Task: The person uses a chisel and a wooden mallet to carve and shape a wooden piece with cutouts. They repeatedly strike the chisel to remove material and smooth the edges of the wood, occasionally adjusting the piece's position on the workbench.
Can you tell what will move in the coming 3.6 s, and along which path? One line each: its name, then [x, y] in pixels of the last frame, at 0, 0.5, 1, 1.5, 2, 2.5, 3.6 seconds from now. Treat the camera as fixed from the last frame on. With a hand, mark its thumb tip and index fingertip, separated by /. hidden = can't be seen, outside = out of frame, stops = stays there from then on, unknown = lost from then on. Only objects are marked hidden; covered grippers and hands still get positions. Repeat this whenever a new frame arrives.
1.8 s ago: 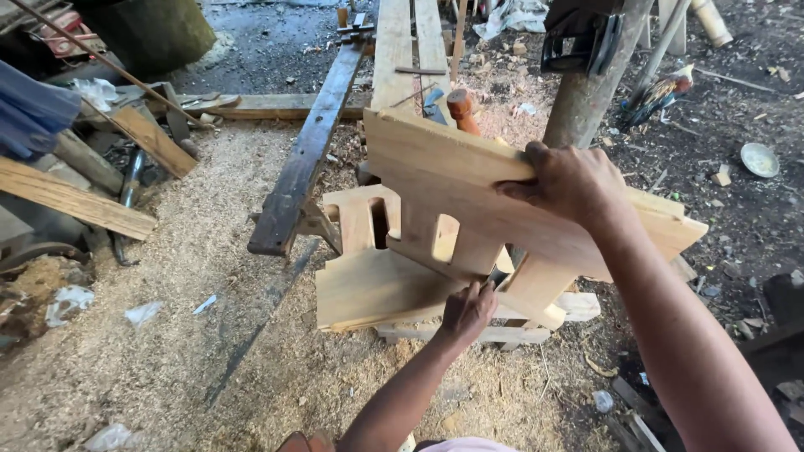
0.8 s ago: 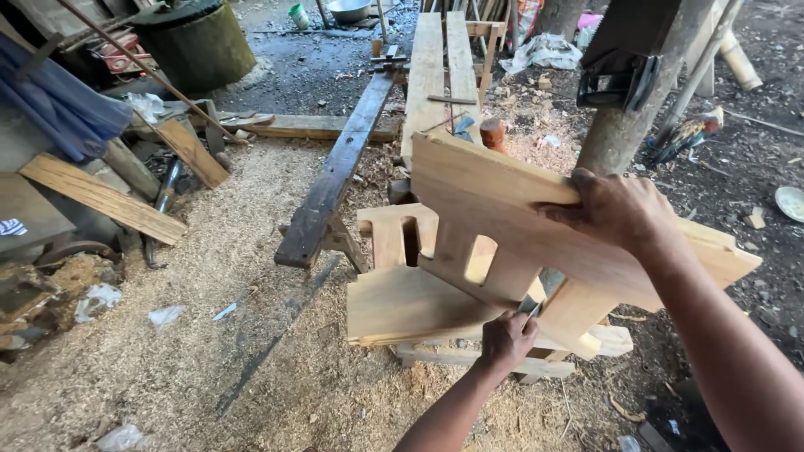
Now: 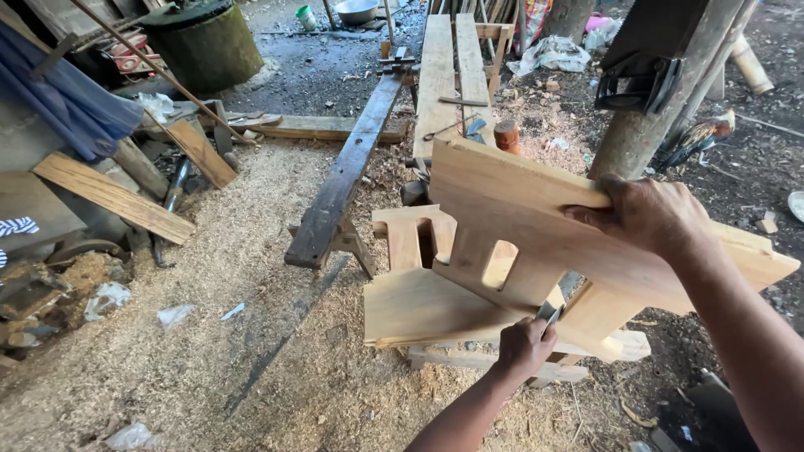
wooden panel with slot cutouts: [578, 244] [571, 241] [559, 232] [558, 245] [555, 245] [554, 245] [559, 237]
left hand: [552, 324]/[543, 334] [556, 326]/[547, 327] [546, 330]/[538, 331] [548, 332]/[542, 331] [539, 341]/[534, 324] [540, 344]/[529, 338] [552, 325]/[554, 317]
right hand: [570, 219]/[604, 198] [576, 216]/[611, 193] [574, 208]/[602, 191] [574, 223]/[614, 199] [575, 224]/[614, 202] [580, 228]/[614, 212] [557, 217]/[605, 209]

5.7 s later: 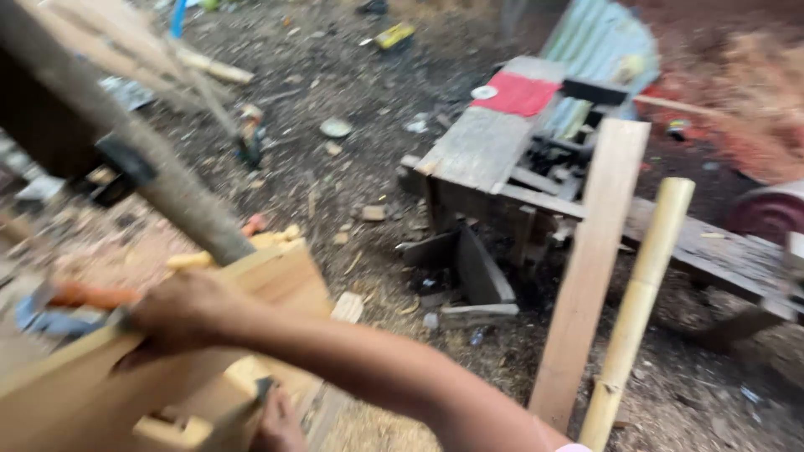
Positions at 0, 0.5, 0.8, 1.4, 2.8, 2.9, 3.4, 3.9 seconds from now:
wooden panel with slot cutouts: [176, 377] [157, 386] [149, 390] [151, 382] [176, 368] [181, 366] [178, 364] [171, 365]
metal chisel: [264, 390] [264, 409] [259, 418] [260, 405] [263, 390] [264, 391] [263, 393] [258, 408]
left hand: [286, 419]/[283, 416] [274, 409]/[267, 405] [270, 415]/[260, 409] [275, 415]/[261, 404] [283, 402]/[261, 393] [284, 404]/[262, 394] [284, 411]/[264, 397] [274, 420]/[251, 407]
right hand: [124, 374]/[161, 326] [101, 382]/[137, 320] [95, 382]/[127, 316] [101, 386]/[141, 323] [119, 376]/[152, 313] [126, 372]/[153, 311] [125, 366]/[155, 301] [121, 366]/[152, 300]

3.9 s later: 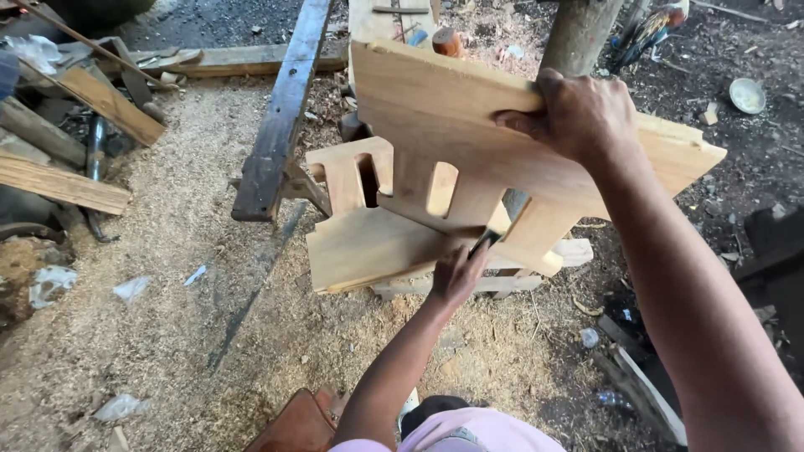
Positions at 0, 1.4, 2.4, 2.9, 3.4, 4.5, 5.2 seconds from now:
metal chisel: [486, 240] [492, 239] [488, 249] [486, 245] [494, 231] [504, 219] [501, 227]
left hand: [483, 258]/[486, 234] [501, 255]/[499, 238] [497, 263]/[495, 249] [491, 263]/[491, 251] [496, 243]/[496, 236] [505, 241]/[504, 236] [494, 240]/[496, 235]

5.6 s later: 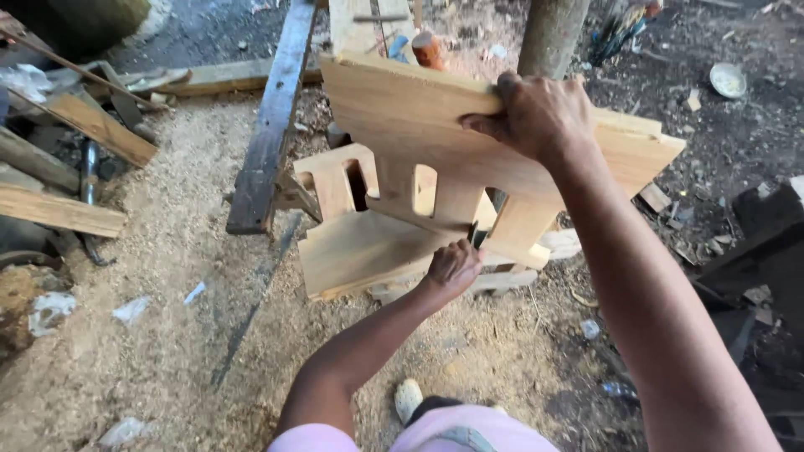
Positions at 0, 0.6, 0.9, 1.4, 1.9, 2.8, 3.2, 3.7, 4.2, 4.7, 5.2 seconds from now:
metal chisel: [477, 236] [479, 229] [479, 230] [481, 222] [481, 219] [484, 219] [482, 222] [481, 233] [481, 230] [482, 228] [479, 239]
left hand: [482, 249]/[463, 249] [489, 227]/[478, 238] [481, 240]/[480, 234] [488, 225]/[487, 246] [486, 227]/[480, 233] [476, 247]/[484, 230] [470, 245]/[486, 227] [486, 244]/[482, 252] [487, 242]/[485, 243] [486, 254]/[483, 248] [480, 254]/[477, 241]

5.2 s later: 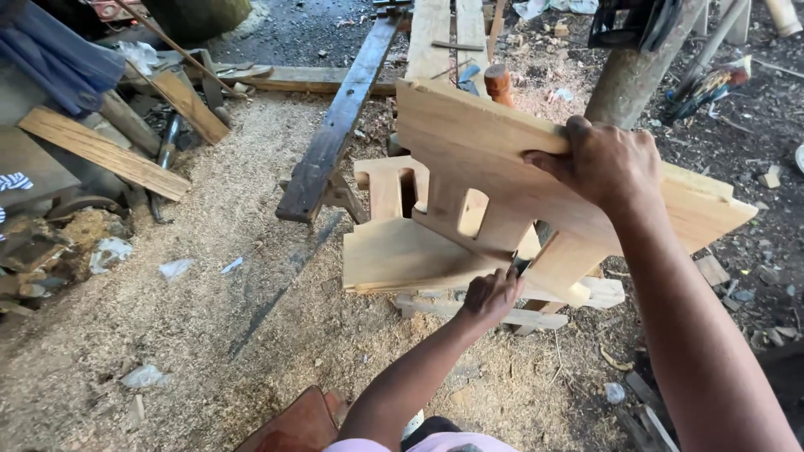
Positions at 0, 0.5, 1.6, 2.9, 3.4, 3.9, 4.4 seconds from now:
metal chisel: [519, 266] [524, 253] [500, 286] [472, 244] [476, 233] [464, 245] [469, 229]
left hand: [517, 281]/[516, 268] [524, 273]/[521, 262] [502, 313]/[506, 295] [474, 257]/[472, 257] [477, 250]/[473, 258] [464, 258]/[458, 247] [466, 253]/[462, 252]
right hand: [526, 162]/[575, 148] [529, 156]/[577, 143] [524, 154]/[573, 134] [537, 157]/[590, 144] [536, 155]/[590, 141] [528, 157]/[578, 139] [527, 160]/[578, 144]

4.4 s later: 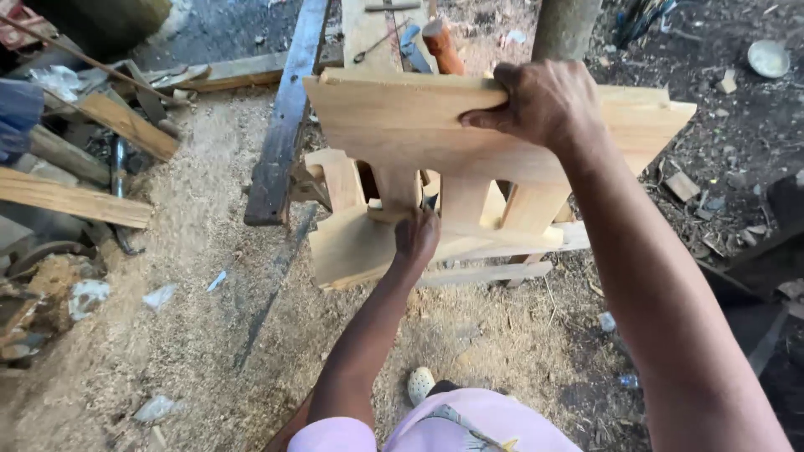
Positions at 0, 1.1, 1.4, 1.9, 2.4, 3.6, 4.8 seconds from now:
metal chisel: [430, 203] [431, 213] [431, 211] [431, 219] [429, 212] [430, 215] [426, 224]

